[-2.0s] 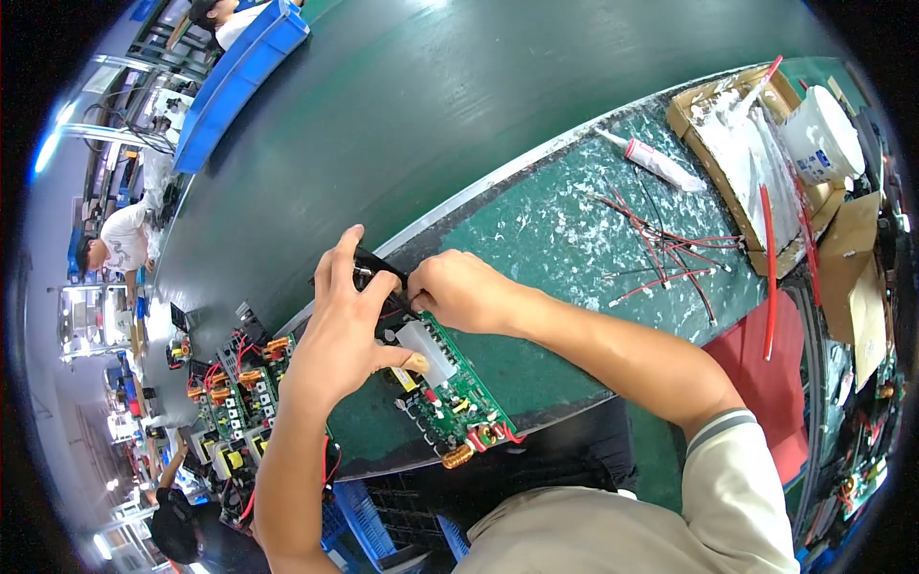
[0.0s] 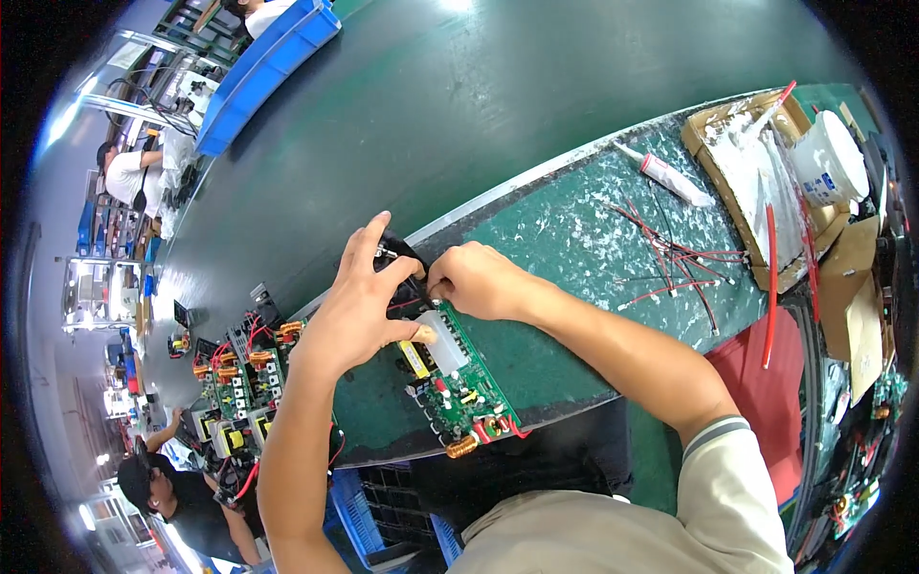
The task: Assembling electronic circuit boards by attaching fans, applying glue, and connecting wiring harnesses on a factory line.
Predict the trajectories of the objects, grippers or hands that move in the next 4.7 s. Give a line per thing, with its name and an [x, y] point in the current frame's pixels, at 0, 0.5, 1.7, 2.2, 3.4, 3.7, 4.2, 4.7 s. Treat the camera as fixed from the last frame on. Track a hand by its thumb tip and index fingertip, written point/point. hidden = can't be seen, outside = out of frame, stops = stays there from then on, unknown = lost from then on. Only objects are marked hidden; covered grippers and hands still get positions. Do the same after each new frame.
white glue tube: [671, 178] [671, 178] [671, 178] [671, 178] [671, 178] [664, 167] [494, 248] [530, 238]
left hand: [419, 337]/[414, 272] [415, 335]/[406, 281] [412, 328]/[401, 274] [407, 327]/[389, 280] [415, 327]/[402, 275] [436, 311]/[428, 240] [465, 239]/[432, 188] [421, 273]/[366, 207]
right hand: [446, 290]/[435, 291] [451, 293]/[437, 293] [431, 287]/[426, 285] [426, 288]/[424, 282] [473, 247]/[480, 227] [688, 188]/[681, 174] [519, 273]/[536, 195] [583, 223]/[538, 217]

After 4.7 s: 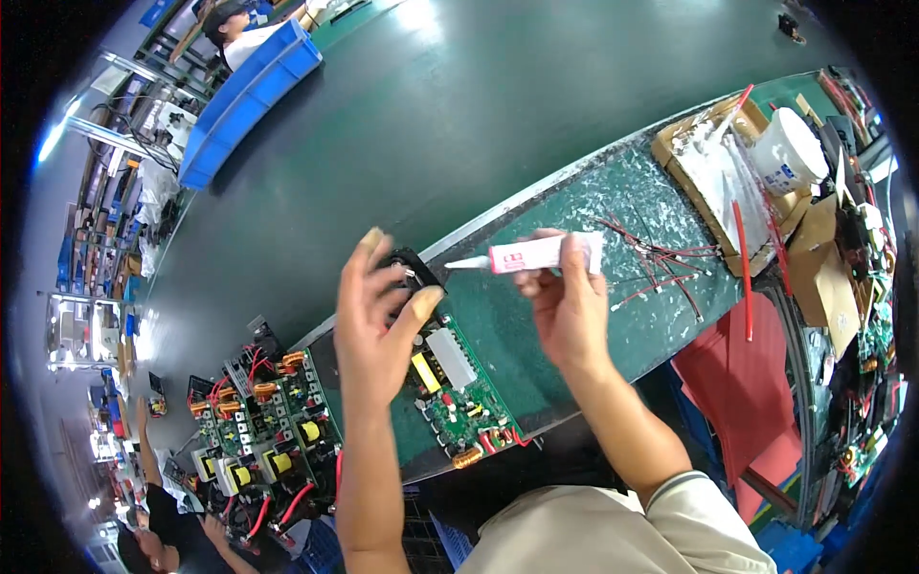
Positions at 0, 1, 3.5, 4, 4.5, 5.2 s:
white glue tube: [534, 254] [508, 297] [390, 532] [385, 550] [404, 317] [509, 317]
left hand: [435, 294]/[377, 234] [233, 404]/[229, 376] unknown
right hand: [576, 238]/[534, 236] [537, 276]/[511, 277] [358, 523]/[340, 525] [342, 564]/[339, 539] [419, 280]/[378, 290] [529, 317]/[514, 300]

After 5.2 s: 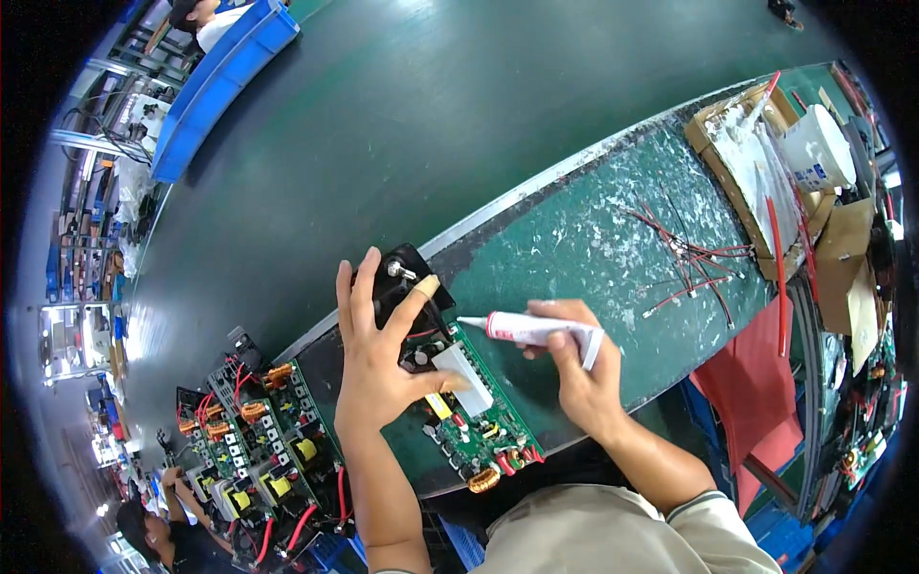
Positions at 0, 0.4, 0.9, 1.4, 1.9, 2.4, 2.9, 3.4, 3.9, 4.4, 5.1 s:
green circuit board with fan: [459, 402] [456, 400] [457, 404] [458, 402] [453, 400] [448, 397] [467, 406] [465, 403] [467, 411] [459, 425] [456, 433]
white glue tube: [534, 331] [523, 346] [523, 347] [523, 347] [520, 346] [638, 215] [660, 174] stops
black socket panel: hidden hidden hidden hidden hidden hidden hidden [598, 448] [643, 409] [558, 275] [558, 275]
right hand: [554, 326]/[533, 303] [541, 344]/[522, 328] [544, 345]/[525, 330] [548, 345]/[524, 331] [544, 346]/[523, 332] [663, 211]/[650, 198] [585, 444]/[571, 385] [585, 434]/[605, 388] [627, 424]/[642, 388] [692, 258]/[686, 224] [682, 269]/[680, 265]

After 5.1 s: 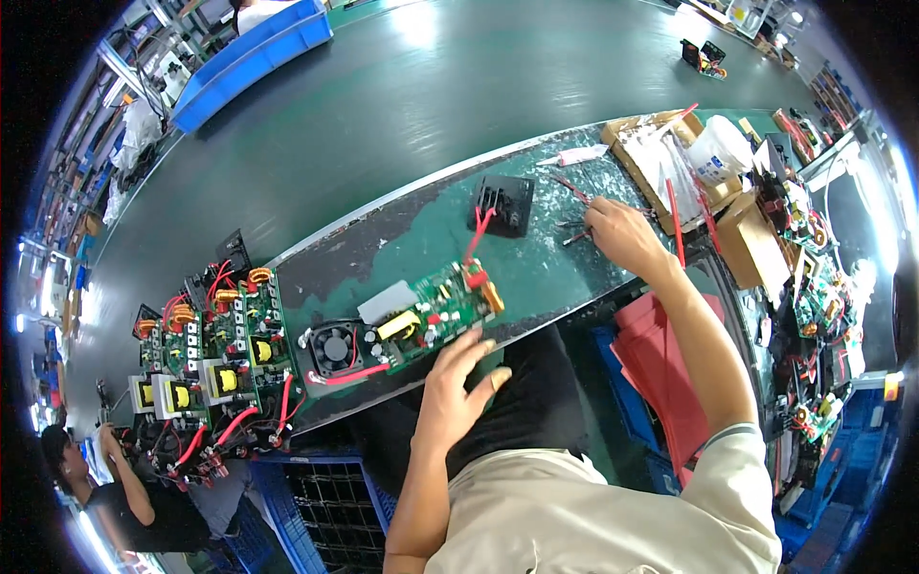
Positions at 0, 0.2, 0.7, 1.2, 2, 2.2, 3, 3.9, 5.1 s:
green circuit board with fan: [409, 319] [407, 300] [407, 300] [407, 300] [407, 300] [407, 300] [407, 300] [395, 309] [386, 312]
thin red and black wire: [593, 230] [593, 230] [593, 230] [593, 230] [601, 227] [590, 219] [518, 291] [424, 262] [398, 274]
left hand: [501, 374]/[486, 344] [510, 372]/[500, 340] [445, 369]/[449, 346] [350, 97]/[367, 73] [543, 235]/[551, 224] [536, 227]/[546, 213] [455, 329]/[451, 306] [436, 358]/[420, 308] [432, 340]/[409, 308]
right hand: [597, 229]/[595, 225] [598, 230]/[597, 225] [595, 228]/[585, 216] [426, 374]/[390, 335] [499, 428]/[475, 428] [600, 292]/[610, 266] [519, 284]/[506, 282] [426, 284]/[424, 276] [415, 292]/[416, 280]

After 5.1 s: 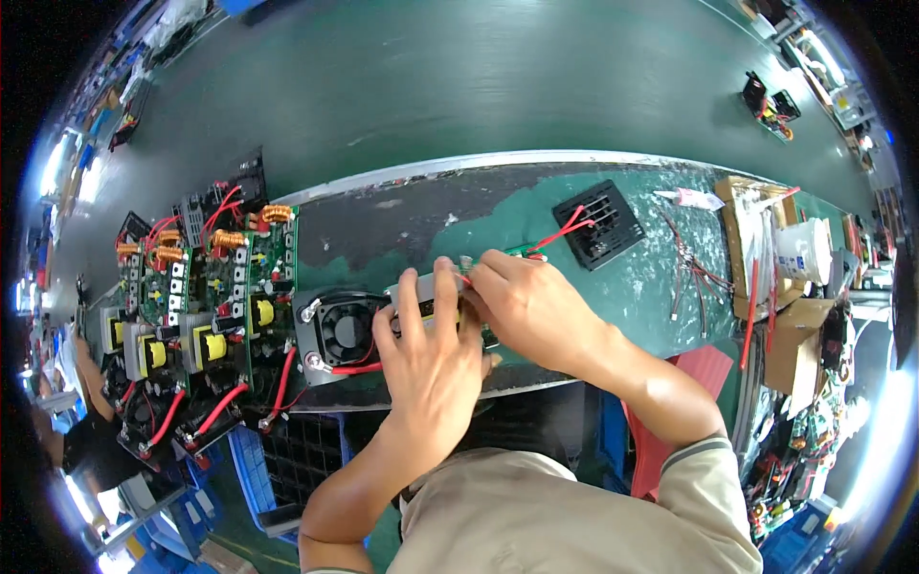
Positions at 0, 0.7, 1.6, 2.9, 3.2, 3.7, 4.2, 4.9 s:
green circuit board with fan: [431, 309] [436, 311] [474, 321] stops
black socket panel: [599, 224] [599, 224] [599, 224] [599, 224] [599, 224] [577, 217] [594, 220] [628, 192]
thin red and black wire: [468, 281] [485, 263] [541, 296] [532, 294] [520, 293] [490, 276] [496, 276] [492, 284]
left hand: [477, 357]/[462, 314] [477, 356]/[463, 300] [494, 287]/[496, 269] [510, 293]/[524, 273] [514, 291]/[526, 270] [496, 276]/[499, 250] [492, 275]/[504, 250] [515, 265]/[518, 237]
right hand: [477, 301]/[484, 290] [479, 283]/[485, 276] [543, 287]/[533, 291] [545, 301]/[546, 286] [619, 241]/[584, 195] [633, 238]/[577, 197] [639, 231]/[572, 183] [652, 178]/[635, 171]

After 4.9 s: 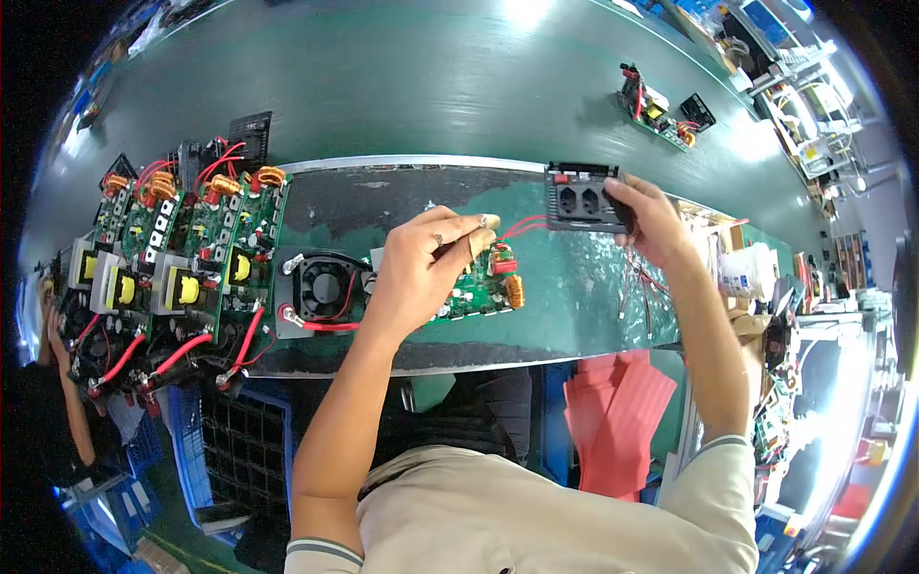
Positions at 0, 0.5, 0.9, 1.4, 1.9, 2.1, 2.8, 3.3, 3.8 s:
black socket panel: [586, 198] [577, 218] [570, 226] [579, 195] [552, 212] [547, 217] [544, 217] [540, 219] [531, 227]
thin red and black wire: [471, 241] [494, 241] [484, 234] [484, 248] [503, 257] [512, 252] [502, 252] [500, 253] [497, 261]
left hand: [485, 240]/[490, 218] [505, 243]/[512, 221] [496, 240]/[503, 221] [496, 243]/[503, 224] [500, 254]/[517, 241] [502, 256]/[521, 242] [498, 252]/[515, 238] [495, 251]/[515, 238] [494, 254]/[507, 246]
right hand: [609, 186]/[594, 182] [592, 238]/[596, 243] [577, 248]/[579, 234] [588, 208]/[584, 210] [532, 251]/[534, 248] [535, 252]/[534, 246] [535, 257]/[539, 245] [535, 258]/[541, 252] [529, 270]/[536, 247]

